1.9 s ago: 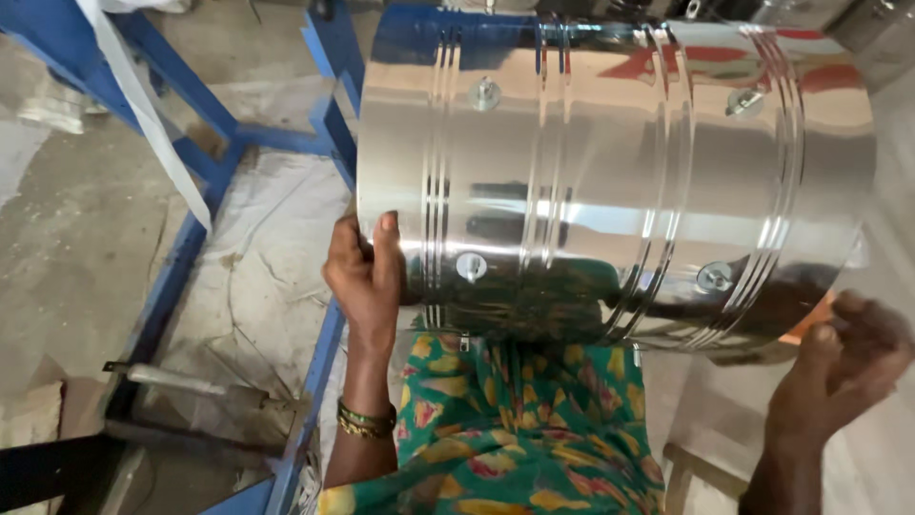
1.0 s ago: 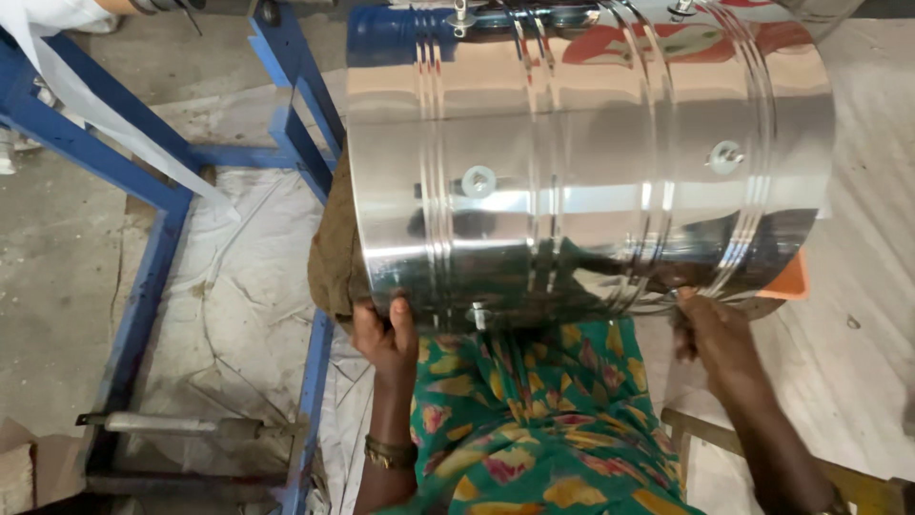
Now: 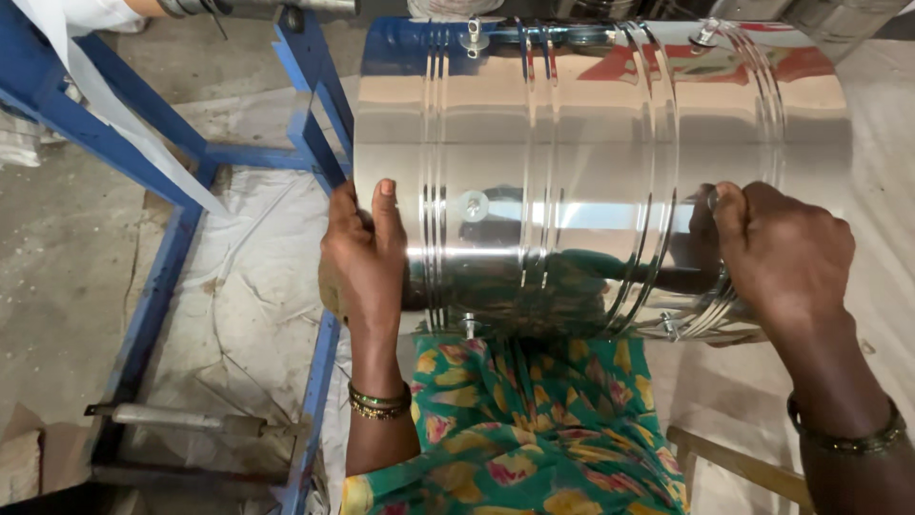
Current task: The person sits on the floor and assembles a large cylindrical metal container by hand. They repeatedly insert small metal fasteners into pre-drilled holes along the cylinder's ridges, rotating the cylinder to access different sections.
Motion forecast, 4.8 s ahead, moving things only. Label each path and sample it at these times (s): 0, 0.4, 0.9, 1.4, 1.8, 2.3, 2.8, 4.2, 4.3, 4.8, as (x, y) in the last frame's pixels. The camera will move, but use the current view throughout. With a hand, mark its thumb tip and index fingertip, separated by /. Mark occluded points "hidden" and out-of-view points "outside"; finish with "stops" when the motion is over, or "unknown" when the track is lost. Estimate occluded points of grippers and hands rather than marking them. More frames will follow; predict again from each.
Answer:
left hand: (385, 183)/(371, 179) (396, 322)/(393, 324) (418, 278)/(415, 284) (386, 294)/(387, 287) (386, 287)/(390, 295) (385, 312)/(388, 301) (381, 243)/(372, 225) (384, 263)/(376, 248) stops
right hand: (720, 190)/(741, 227) (714, 304)/(698, 334) (740, 283)/(744, 292) (730, 172)/(760, 178) (717, 174)/(752, 188) (736, 219)/(748, 231) (716, 318)/(719, 305) (734, 176)/(766, 186) (754, 171)/(766, 190) (792, 157)/(775, 153)

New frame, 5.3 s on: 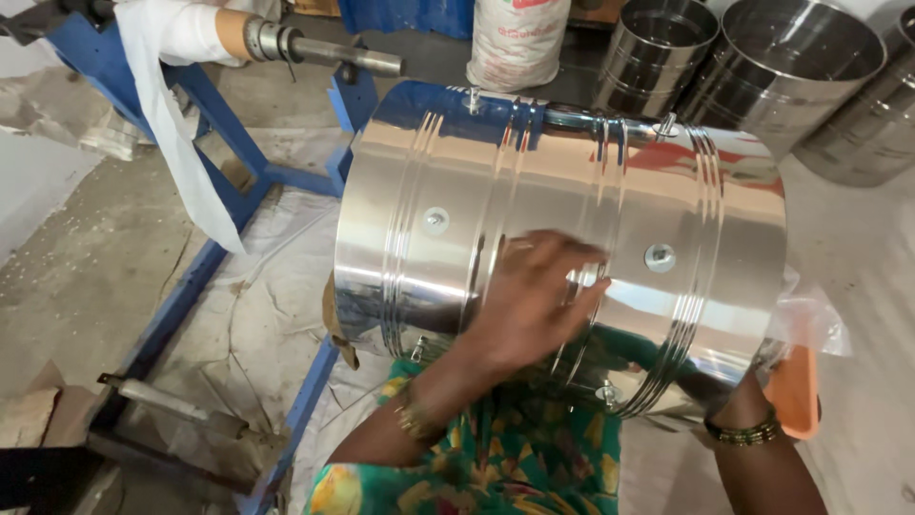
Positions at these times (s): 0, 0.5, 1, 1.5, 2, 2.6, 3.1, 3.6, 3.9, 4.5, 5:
large ridged steel cylinder with fasteners: (558, 243) (560, 249) (561, 243) (564, 247) (561, 245) (561, 240) (565, 271) (557, 252) (572, 248) (552, 236) (557, 235)
left hand: (604, 290)/(599, 262) (682, 264)/(655, 254) (685, 260)/(672, 244) (680, 264)/(679, 249) (678, 265)/(675, 246) (677, 257)/(677, 229) (391, 184)/(364, 161) (341, 239)/(340, 228) (343, 328)/(354, 332) (349, 312)/(361, 324) (348, 312)/(361, 322)
right hand: (685, 291)/(670, 286) (677, 294)/(660, 290) (675, 290)/(657, 286) (676, 286)/(658, 283) (676, 280)/(655, 278) (680, 273)/(659, 271) (819, 252)/(783, 239) (777, 327)/(759, 318) (761, 400)/(724, 411) (668, 249)/(657, 224) (675, 254)/(681, 230)

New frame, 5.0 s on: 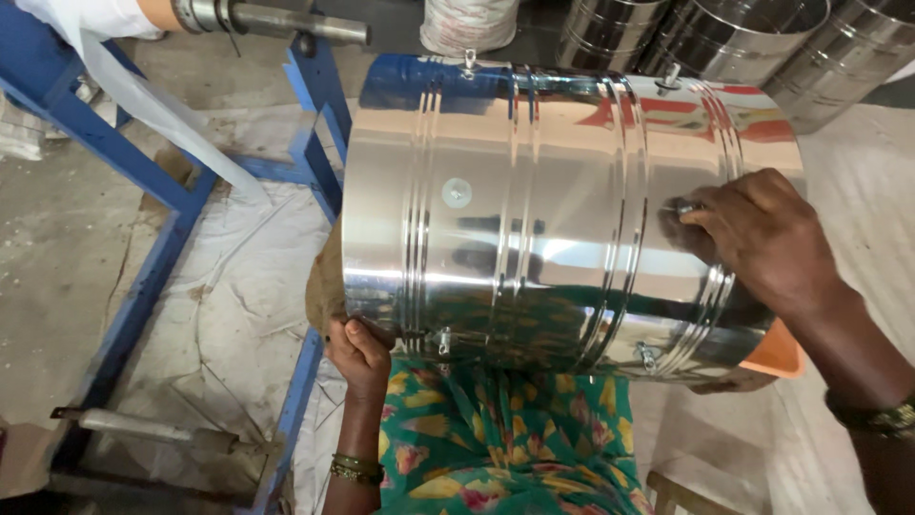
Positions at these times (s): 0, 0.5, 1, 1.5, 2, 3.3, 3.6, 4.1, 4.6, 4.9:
large ridged steel cylinder with fasteners: (572, 215) (571, 221) (582, 225) (584, 229) (586, 240) (584, 215) (581, 208) stops
left hand: (353, 319)/(365, 327) (352, 317)/(364, 323) (423, 255)/(383, 231) (475, 208)/(454, 201) (475, 108)/(450, 97) (483, 139)/(457, 139) (478, 142)/(460, 140) (484, 145)/(461, 144) (476, 145)/(459, 141) (473, 148)/(458, 140)
right hand: (694, 222)/(700, 198) (698, 221)/(695, 191) (690, 228)/(691, 211) (688, 215)/(689, 210) (694, 253)/(697, 249) (707, 168)/(726, 180) (722, 176)/(719, 174) (717, 171)/(695, 156) (717, 207)/(707, 170) (732, 198)/(714, 177)

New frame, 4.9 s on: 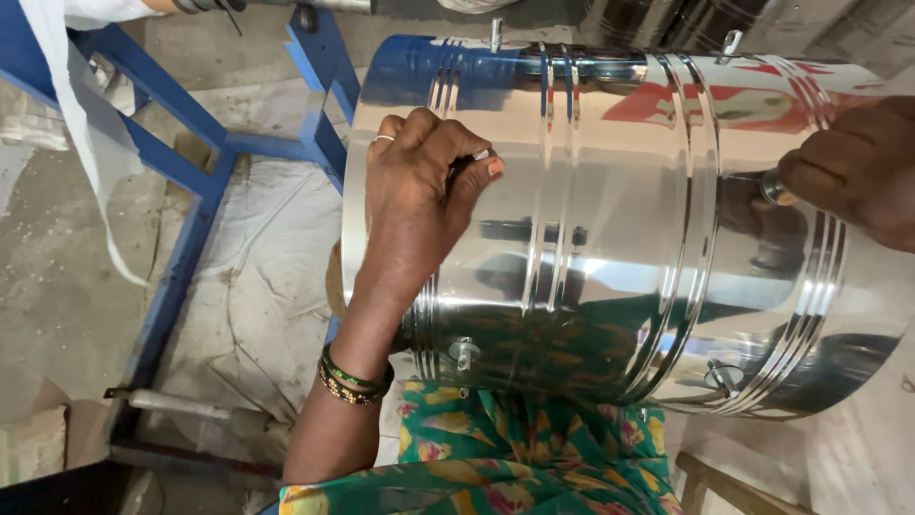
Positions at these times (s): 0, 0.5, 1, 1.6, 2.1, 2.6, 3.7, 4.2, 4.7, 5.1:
large ridged steel cylinder with fasteners: (622, 222) (638, 239) (633, 276) (642, 259) (642, 249) (643, 272) (612, 249) (636, 284) (645, 273) (651, 203)
left hand: (500, 165)/(481, 158) (502, 193)/(477, 187) (501, 400)/(481, 388) (513, 172)/(493, 152) (512, 168)/(498, 146) (515, 171)/(476, 175) (447, 64)/(363, 58) (382, 289)/(321, 258) (427, 360)/(366, 336) (528, 142)/(501, 87)
right hand: (819, 198)/(797, 171) (790, 258)/(817, 232) (732, 407)/(762, 384) (800, 201)/(790, 172) (807, 173)/(798, 160) (853, 193)/(845, 178) (864, 83)/(874, 118) (872, 366)/outside (838, 382)/outside (758, 202)/(801, 131)

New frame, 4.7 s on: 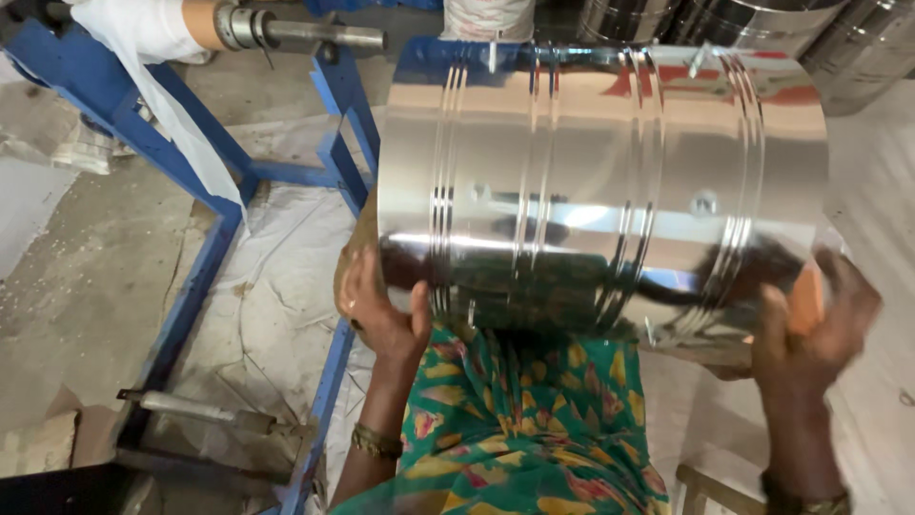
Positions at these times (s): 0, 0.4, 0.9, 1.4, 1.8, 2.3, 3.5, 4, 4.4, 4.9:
large ridged steel cylinder with fasteners: (600, 193) (606, 140) (595, 159) (589, 153) (587, 161) (589, 165) (590, 184) (588, 183) (592, 177) (595, 191)
left hand: (423, 282)/(372, 253) (507, 93)/(484, 46) (478, 194)/(469, 166) (471, 222)/(459, 201) (475, 210)/(459, 200) (467, 233)/(465, 213) (478, 134)/(478, 116) (475, 140)/(476, 123) (472, 155)/(470, 139) (440, 191)/(427, 184)
right hand: (767, 287)/(824, 258) (691, 137)/(718, 77) (709, 206)/(714, 196) (710, 243)/(704, 229) (699, 234)/(700, 219) (696, 243)/(701, 233) (732, 161)/(735, 131) (705, 155)/(702, 151) (704, 176)/(705, 167) (645, 320)/(653, 313)

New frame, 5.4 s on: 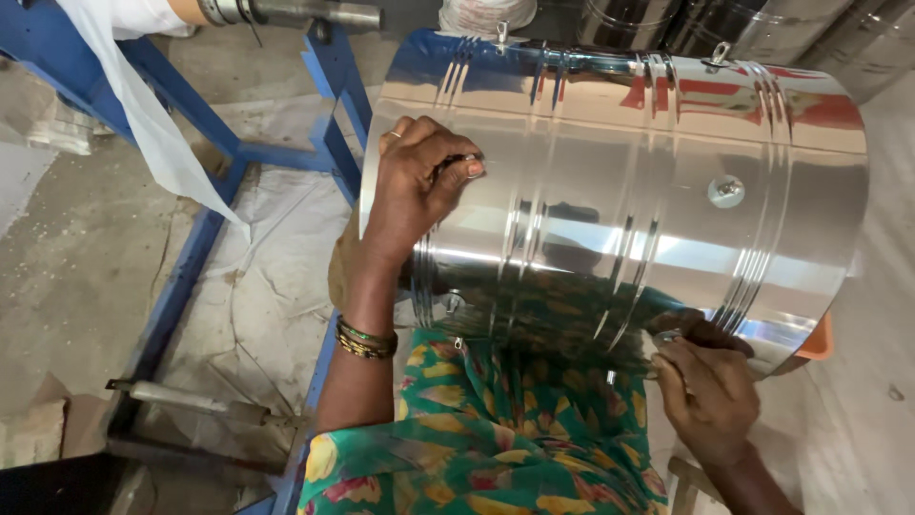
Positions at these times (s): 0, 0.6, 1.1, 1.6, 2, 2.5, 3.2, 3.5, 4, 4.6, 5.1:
large ridged steel cylinder with fasteners: (608, 205) (610, 187) (608, 190) (611, 200) (607, 200) (609, 188) (608, 184) (606, 192) (601, 202) (601, 188) (602, 186)
left hand: (482, 166)/(472, 156) (485, 173)/(471, 167) (491, 163)/(472, 167) (453, 226)/(444, 241) (475, 155)/(462, 141) (487, 179)/(477, 164) (494, 167)/(480, 153) (473, 222)/(465, 212) (483, 125)/(468, 115) (489, 128)/(468, 136) (491, 128)/(466, 133)
right hand: (661, 359)/(668, 346) (734, 220)/(731, 181) (716, 194)/(726, 177) (681, 304)/(684, 303) (648, 371)/(650, 359) (742, 212)/(755, 190) (731, 200)/(739, 214) (717, 250)/(720, 261) (677, 340)/(683, 339) (736, 155)/(741, 146) (725, 147)/(757, 140)

